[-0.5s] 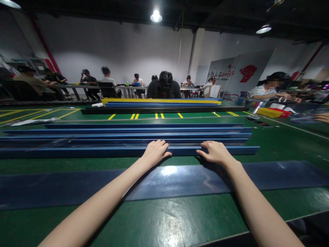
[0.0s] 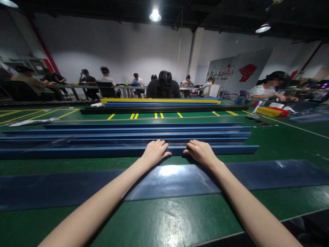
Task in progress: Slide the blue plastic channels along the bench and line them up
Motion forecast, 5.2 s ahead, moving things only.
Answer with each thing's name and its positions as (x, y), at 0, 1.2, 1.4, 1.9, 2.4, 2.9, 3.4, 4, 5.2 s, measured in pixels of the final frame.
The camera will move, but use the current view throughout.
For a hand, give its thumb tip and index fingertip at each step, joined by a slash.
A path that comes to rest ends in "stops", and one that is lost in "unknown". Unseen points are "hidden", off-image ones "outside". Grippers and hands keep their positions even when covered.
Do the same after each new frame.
long blue plastic channel: (123, 149) (133, 149) stops
right hand: (184, 151)/(189, 150) (196, 150)/(201, 152) (195, 150)/(198, 151) (189, 152)/(188, 148) (190, 151)/(189, 146) (190, 150)/(189, 146) (190, 150)/(189, 146) (190, 151)/(189, 146) (188, 151)/(188, 149)

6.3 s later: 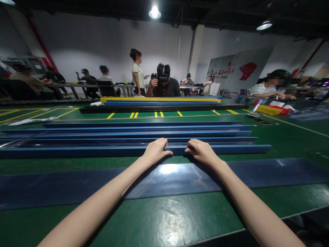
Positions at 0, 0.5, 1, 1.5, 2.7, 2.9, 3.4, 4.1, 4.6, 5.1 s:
long blue plastic channel: (133, 148) (133, 148) (133, 149) (133, 148) (133, 149) (133, 149) (133, 148) (139, 148) stops
right hand: (186, 149)/(188, 150) (186, 150)/(192, 150) (186, 150)/(190, 150) (186, 150)/(191, 150) (187, 149)/(194, 148) (184, 150)/(190, 148) (183, 148)/(190, 148) (194, 147)/(200, 148) (192, 148)/(197, 148) (183, 148)/(188, 149)

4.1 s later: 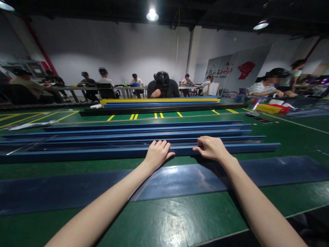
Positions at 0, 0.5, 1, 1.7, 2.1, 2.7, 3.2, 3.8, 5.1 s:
long blue plastic channel: (140, 150) (142, 150) (142, 150) (146, 149) stops
right hand: (194, 148)/(201, 148) (193, 149)/(198, 148) (184, 149)/(189, 149) (195, 147)/(201, 149) (196, 147)/(201, 149) (196, 147)/(200, 148) (189, 149)/(193, 148) (189, 148)/(194, 149) (186, 152)/(186, 149)

